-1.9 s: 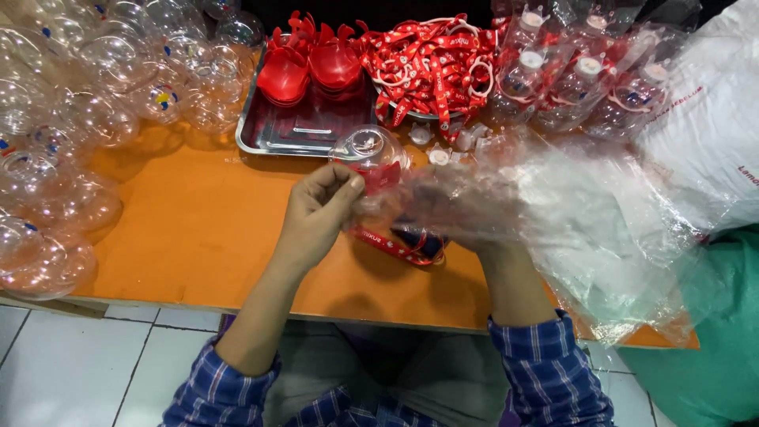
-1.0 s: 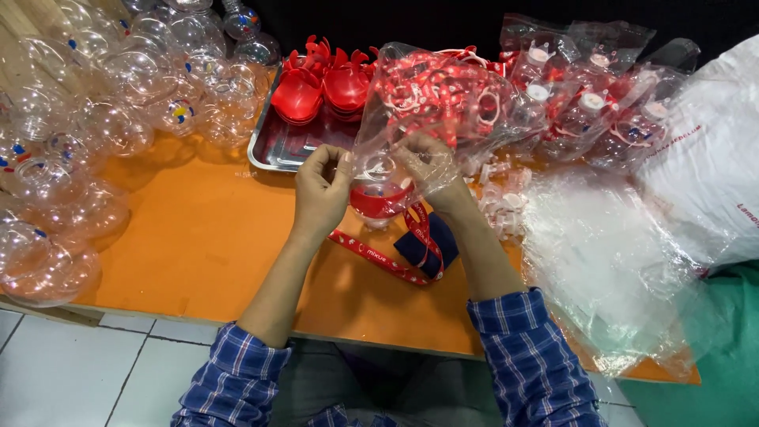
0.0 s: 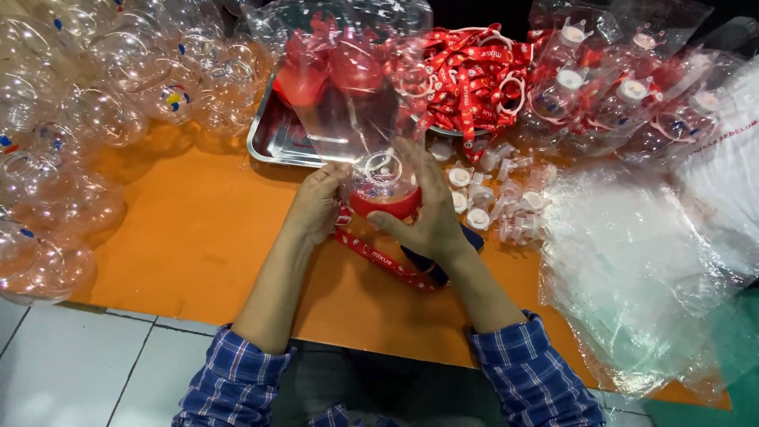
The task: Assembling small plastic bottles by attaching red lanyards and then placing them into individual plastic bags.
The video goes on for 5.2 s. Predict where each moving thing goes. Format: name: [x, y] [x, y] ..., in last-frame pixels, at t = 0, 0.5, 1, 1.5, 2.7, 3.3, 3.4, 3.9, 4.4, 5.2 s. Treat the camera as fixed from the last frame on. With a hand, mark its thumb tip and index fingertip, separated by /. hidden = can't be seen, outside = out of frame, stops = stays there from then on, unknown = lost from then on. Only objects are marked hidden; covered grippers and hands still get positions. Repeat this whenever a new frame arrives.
clear plastic bag: [353, 83] [343, 91] [353, 106] [369, 118] [371, 143] [392, 157] [391, 159] [377, 175] [377, 185] [386, 193]
left hand: [350, 168]/[347, 179] [386, 212]/[356, 149] [406, 227]/[358, 149] [411, 227]/[353, 148] [400, 224]/[356, 170] [401, 235]/[359, 156] [397, 230]/[355, 160] [394, 225]/[361, 166] [393, 242]/[334, 150] [387, 231]/[339, 159]
right hand: [367, 217]/[397, 142] [367, 223]/[404, 142] [386, 236]/[417, 146] [403, 213]/[415, 150] [397, 209]/[399, 163] [418, 195]/[398, 154] [416, 196]/[395, 160] [420, 190]/[396, 151] [437, 206]/[414, 147] [430, 203]/[424, 142]

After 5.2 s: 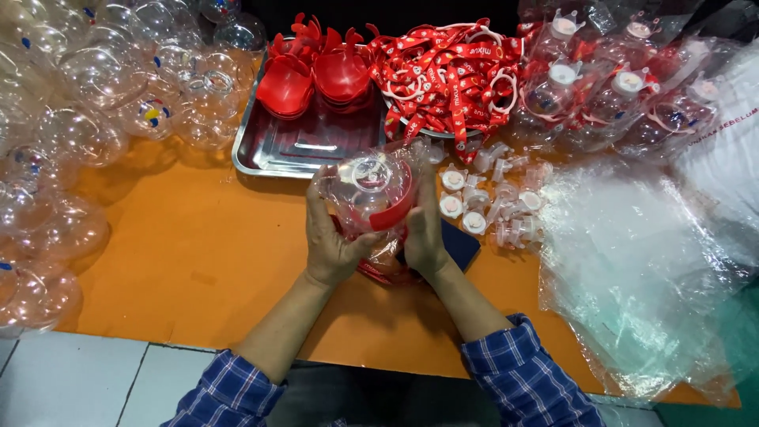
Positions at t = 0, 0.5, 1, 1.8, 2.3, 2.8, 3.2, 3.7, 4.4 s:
clear plastic bag: [372, 202] [365, 199] [372, 266] [384, 247] [386, 266] [387, 271] [383, 268] [383, 267] [386, 273]
clear bottle with red cape and white cap: [376, 198] [370, 192] [377, 225] [390, 239] [385, 250] stops
red printed lanyard: [379, 273] [379, 273] [355, 305] [390, 334] [390, 334] [384, 324] [384, 316] [381, 277] [392, 304]
left hand: [376, 242]/[322, 167] [370, 223]/[353, 183] [349, 246]/[296, 191] [352, 226]/[353, 233] [329, 235]/[348, 176] [355, 267]/[344, 256] [353, 263]/[358, 252] [368, 245]/[376, 230] [352, 270]/[349, 253]
right hand: [418, 211]/[410, 145] [376, 214]/[375, 179] [392, 263]/[418, 198] [413, 249]/[423, 205] [413, 258]/[406, 231] [409, 266]/[424, 269] [405, 271]/[418, 266] [416, 266]/[418, 274] [402, 282]/[409, 263]

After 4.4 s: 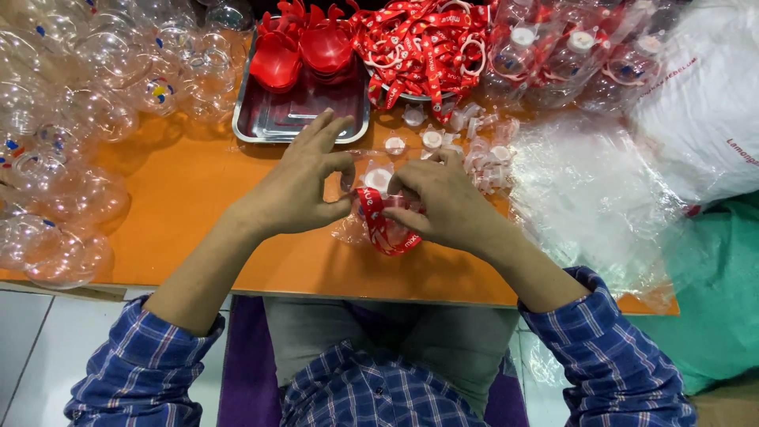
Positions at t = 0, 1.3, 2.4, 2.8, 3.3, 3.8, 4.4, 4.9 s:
clear plastic bag: [375, 202] [360, 185] [350, 158] [312, 143] stops
red printed lanyard: [379, 223] [379, 224] [374, 206] [391, 187] [395, 174] [343, 120] [366, 76] [366, 68]
left hand: [347, 204]/[344, 190] [339, 197]/[336, 196] [326, 171]/[327, 166] [347, 204]/[342, 170] [405, 224]/[380, 170] [356, 135]/[348, 85] [320, 104]/[319, 80] [335, 100]/[314, 91]
right hand: [389, 211]/[393, 195] [414, 193]/[415, 190] [392, 196]/[446, 110] [413, 175]/[428, 131] [420, 141]/[413, 118] [432, 126]/[429, 114] [397, 73]/[396, 57] [378, 74]/[393, 48]

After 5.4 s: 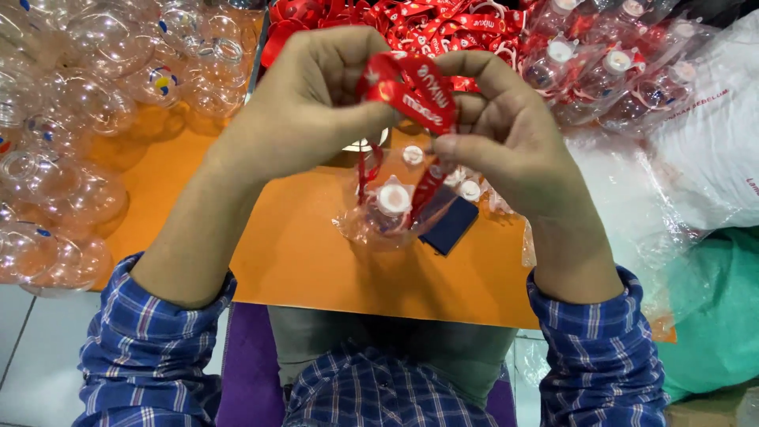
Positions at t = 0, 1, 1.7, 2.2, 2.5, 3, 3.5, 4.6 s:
clear plastic bag: [382, 213] [382, 213] [382, 213] [382, 213] [382, 213] [382, 213] [382, 213] [364, 224]
red printed lanyard: [409, 97] [417, 107] [407, 99] [420, 75] [421, 99] [425, 105] [419, 143] [387, 158]
left hand: [407, 107]/[407, 95] [383, 128]/[375, 102] [388, 99]/[386, 109] [418, 78]/[414, 56] [408, 98]/[415, 31] [418, 183]/[377, 142] [378, 154]/[394, 140] [379, 163]/[378, 139]
right hand: [433, 147]/[435, 77] [436, 133]/[459, 119] [440, 116]/[444, 127] [436, 103]/[422, 93] [403, 105]/[392, 115] [421, 92]/[413, 67] [423, 141]/[417, 121] [393, 167]/[378, 136]

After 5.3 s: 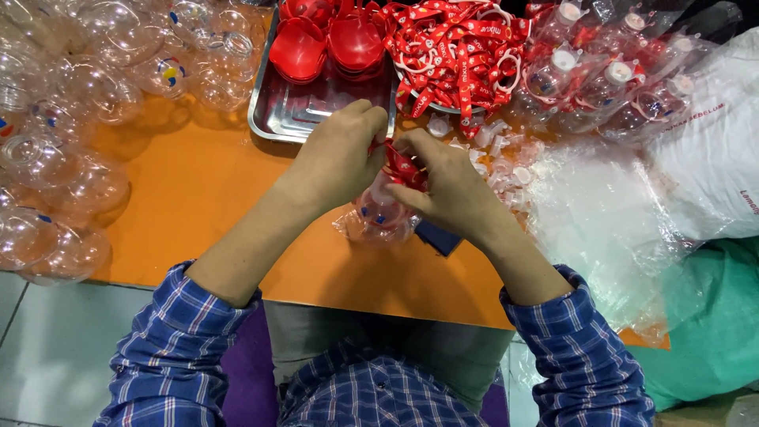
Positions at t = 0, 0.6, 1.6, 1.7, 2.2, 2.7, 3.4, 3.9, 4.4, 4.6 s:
clear plastic bag: [379, 208] [382, 201] [382, 196] [381, 196] [382, 191] [379, 195] [371, 190] [378, 186] [384, 193] [392, 193]
clear bottle with red cape and white cap: [382, 212] [382, 212] [382, 212] [382, 212] [382, 212] [383, 204] [375, 199] [382, 193] [389, 196] [394, 201]
red printed lanyard: [403, 166] [393, 158] [385, 154] [385, 154] [385, 154] [363, 180] [363, 178] [362, 176] [369, 181] [377, 180]
left hand: [375, 152]/[375, 146] [380, 160]/[382, 155] [366, 152]/[366, 150] [369, 150]/[370, 149] [363, 152]/[377, 122] [365, 134]/[372, 132] [368, 136]/[370, 139] [367, 138]/[375, 135] [381, 224]/[364, 183] [366, 216]/[357, 198]
right hand: [388, 185]/[396, 147] [404, 163]/[396, 149] [400, 159]/[389, 144] [398, 156]/[389, 144] [394, 143]/[394, 139] [375, 166]/[364, 170] [370, 177]/[348, 175] [361, 162]/[380, 155] [375, 192]/[367, 162] [364, 208]/[388, 170]

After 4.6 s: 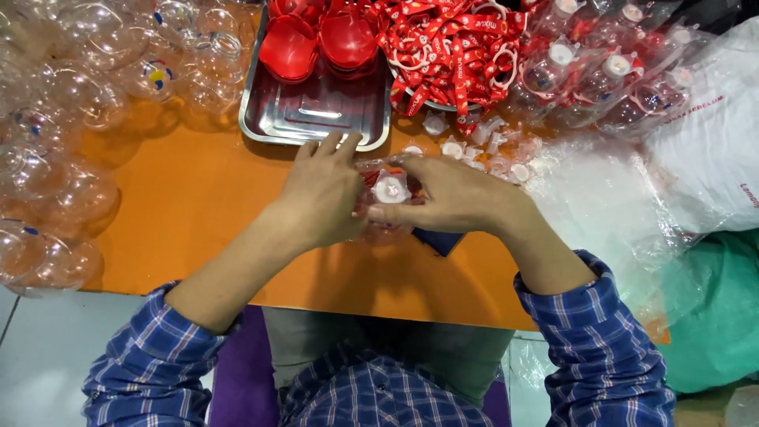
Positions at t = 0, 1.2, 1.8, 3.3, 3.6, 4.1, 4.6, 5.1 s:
clear plastic bag: [387, 199] [567, 147] [635, 122] hidden hidden hidden hidden hidden
clear bottle with red cape and white cap: [389, 208] [573, 153] [641, 123] hidden hidden hidden hidden hidden
red printed lanyard: [372, 183] [550, 132] [623, 108] hidden hidden hidden hidden hidden
empty clear round bottle: [107, 38] [107, 38] [107, 38] [107, 38] [107, 38] outside [27, 26] [376, 152]
left hand: [362, 219]/[353, 201] [552, 172]/[564, 106] [626, 135]/[629, 88] [94, 119]/[52, 103] [16, 81]/outside [34, 45]/outside [115, 57]/[55, 23] [396, 175]/[381, 111]
right hand: [359, 214]/[383, 172] [602, 135]/[601, 132] [666, 107]/[661, 105] [147, 110]/[131, 88] [61, 77]/[53, 52] [51, 88]/[14, 81] [128, 75]/outside [366, 187]/[382, 134]

